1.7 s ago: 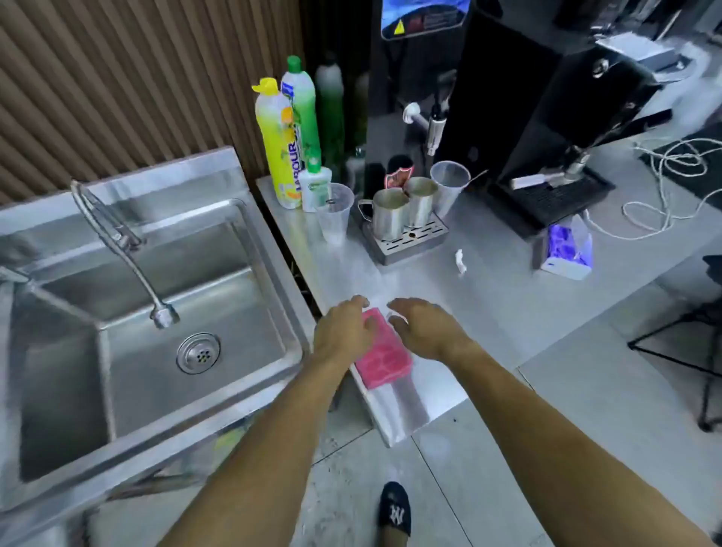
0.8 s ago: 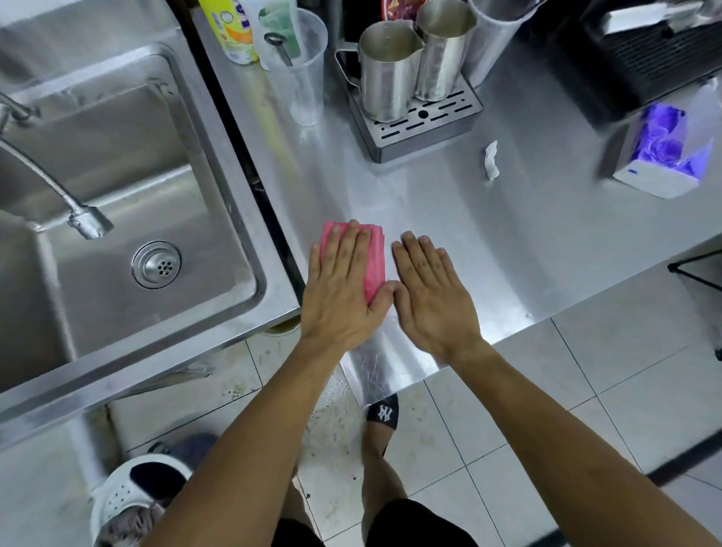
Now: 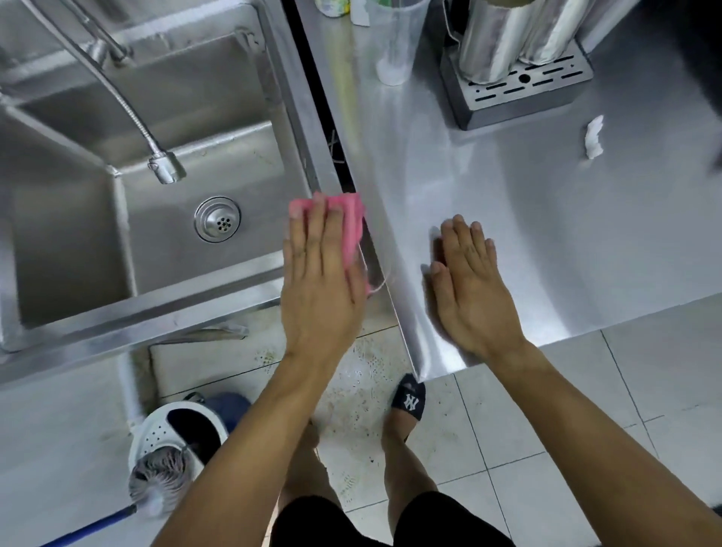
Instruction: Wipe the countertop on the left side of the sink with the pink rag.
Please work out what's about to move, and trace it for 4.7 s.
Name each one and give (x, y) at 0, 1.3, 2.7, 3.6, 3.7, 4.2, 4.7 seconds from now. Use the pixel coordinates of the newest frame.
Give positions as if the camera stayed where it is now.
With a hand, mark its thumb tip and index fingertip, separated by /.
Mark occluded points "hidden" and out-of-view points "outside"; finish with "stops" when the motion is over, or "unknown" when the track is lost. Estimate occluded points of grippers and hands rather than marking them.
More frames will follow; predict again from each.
pink rag: (331, 230) (310, 262) (151, 302) (103, 321) (112, 325) (84, 333) (26, 350)
left hand: (347, 253)/(323, 203) (332, 282)/(320, 244) (174, 303)/(144, 285) (127, 319)/(105, 299) (126, 323)/(108, 299) (94, 338)/(80, 311) (30, 346)/(20, 321)
right hand: (440, 262)/(449, 223) (377, 255)/(383, 213) (245, 292)/(248, 255) (170, 315)/(155, 281) (159, 318)/(147, 285) (156, 325)/(145, 294) (125, 336)/(115, 309)

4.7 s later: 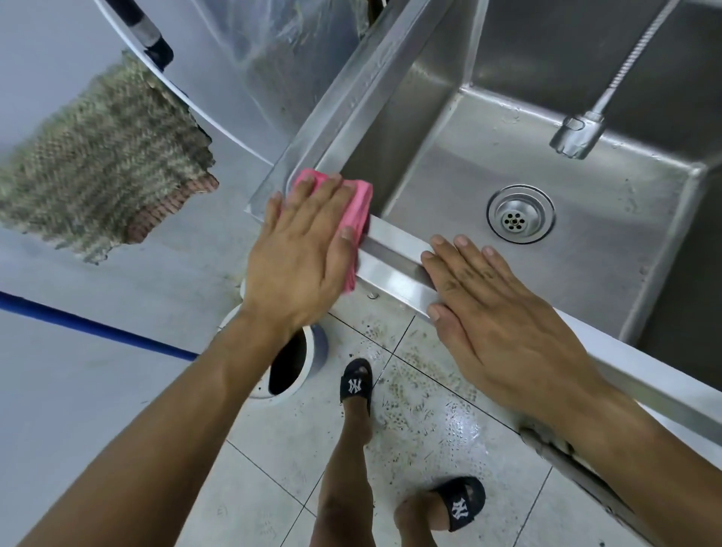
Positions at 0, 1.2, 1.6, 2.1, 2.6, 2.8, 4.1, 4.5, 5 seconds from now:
pink rag: (331, 220) (318, 169) (336, 147) (309, 173) (325, 148) (363, 101) (306, 172) (347, 117) (354, 113)
left hand: (343, 224)/(346, 184) (323, 178)/(331, 132) (341, 135)/(352, 96) (314, 167)/(329, 128) (331, 152)/(346, 111) (369, 97)/(381, 63) (314, 173)/(330, 131) (351, 118)/(362, 78) (358, 107)/(372, 71)
right hand: (440, 305)/(435, 256) (381, 270)/(390, 225) (354, 268)/(353, 227) (357, 270)/(356, 226) (353, 267)/(356, 227) (352, 261)/(355, 220) (369, 271)/(371, 226) (345, 245)/(351, 203) (340, 240)/(348, 202)

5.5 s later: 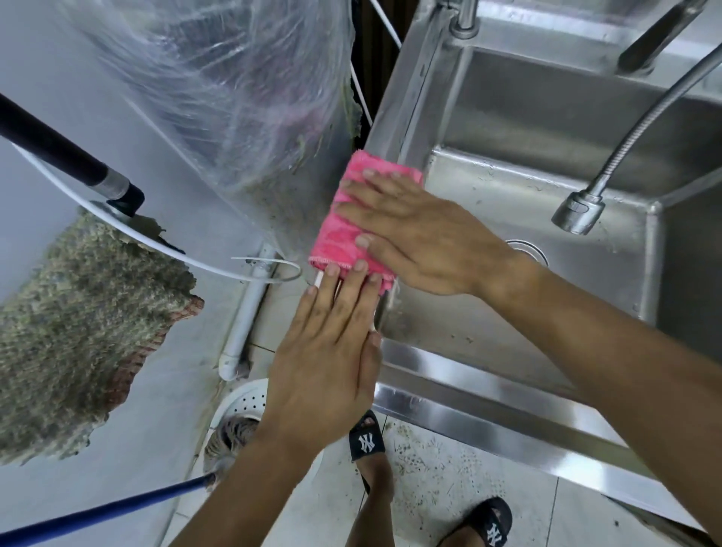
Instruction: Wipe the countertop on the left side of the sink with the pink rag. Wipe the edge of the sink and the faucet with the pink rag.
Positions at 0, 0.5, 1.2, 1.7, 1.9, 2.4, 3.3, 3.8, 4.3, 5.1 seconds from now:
pink rag: (363, 222) (376, 159) (401, 108) (410, 63) (419, 43) (420, 32) (429, 12) (432, 22) (431, 14) (419, 10)
left hand: (368, 333)/(365, 276) (375, 270)/(365, 216) (394, 232)/(383, 185) (395, 230)/(387, 181) (397, 226)/(387, 181) (416, 181)/(401, 139) (419, 165)/(409, 127) (430, 138)/(414, 93) (426, 134)/(418, 83) (432, 135)/(428, 94)
right hand: (367, 233)/(345, 196) (376, 162)/(370, 122) (403, 112)/(380, 79) (416, 67)/(408, 28) (419, 55)/(423, 15) (423, 39)/outside (402, 15)/outside (409, 31)/outside (412, 36)/outside (405, 27)/outside

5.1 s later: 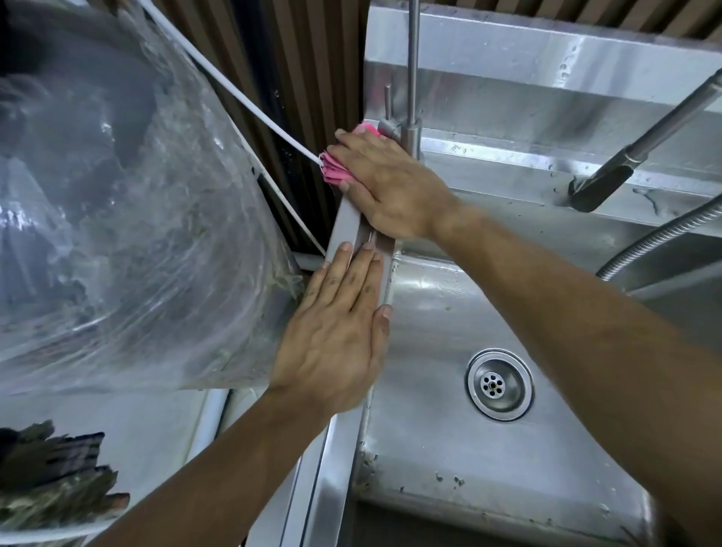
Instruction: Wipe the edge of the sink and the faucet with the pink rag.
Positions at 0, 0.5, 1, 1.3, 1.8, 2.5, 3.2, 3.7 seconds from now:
pink rag: (357, 159) (375, 161) (378, 172) (511, 175) (509, 45) (416, 30) (494, 41) (545, 61)
left hand: (384, 303)/(375, 250) (383, 304)/(378, 253) (387, 306)/(379, 249) (403, 276)/(386, 234) (412, 259)/(395, 199) (416, 248)/(399, 188) (420, 250)/(401, 183) (420, 248)/(402, 180)
right hand: (342, 179)/(335, 141) (343, 174)/(342, 134) (359, 176)/(347, 144) (538, 151)/(509, 134) (479, 95)/(499, 24) (413, 89)/(384, 29) (452, 69)/outside (507, 50)/outside

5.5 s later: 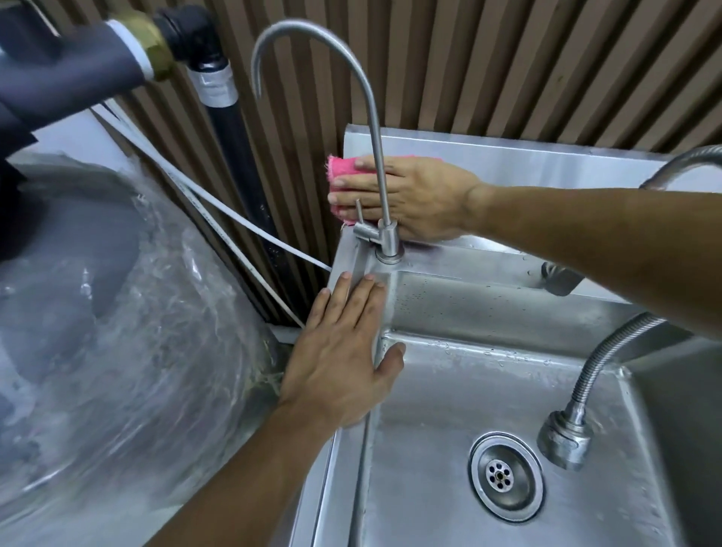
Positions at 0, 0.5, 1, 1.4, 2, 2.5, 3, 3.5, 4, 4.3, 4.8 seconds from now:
pink rag: hidden (395, 184) (462, 174) (460, 165) (462, 173) (586, 174) (537, 184) (510, 209) (472, 219) (459, 257) (497, 258)
left hand: (401, 340)/(381, 275) (405, 343)/(380, 275) (403, 340)/(381, 277) (405, 318)/(382, 261) (409, 315)/(383, 258) (407, 314)/(383, 255) (411, 316)/(385, 256) (410, 315)/(383, 257) (407, 314)/(384, 256) (403, 311)/(382, 254) (394, 313)/(382, 254)

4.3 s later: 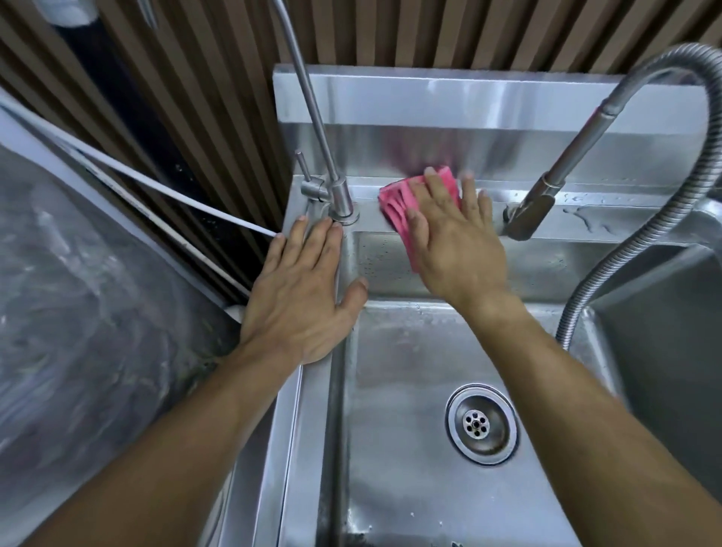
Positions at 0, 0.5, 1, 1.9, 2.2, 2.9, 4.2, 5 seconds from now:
pink rag: (417, 210) (457, 207) (433, 202) (381, 206) (409, 210) (400, 207) (391, 180) (470, 197)
left hand: (361, 273)/(334, 214) (351, 276)/(334, 214) (347, 274)/(333, 215) (347, 273)/(317, 218) (346, 272)/(319, 219) (351, 272)/(321, 218) (352, 277)/(320, 219) (357, 283)/(327, 229)
right hand: (419, 208)/(420, 173) (449, 209)/(475, 184) (426, 209)/(435, 179) (370, 224)/(369, 185) (391, 231)/(405, 189) (399, 200)/(387, 183) (391, 233)/(375, 179) (440, 211)/(475, 176)

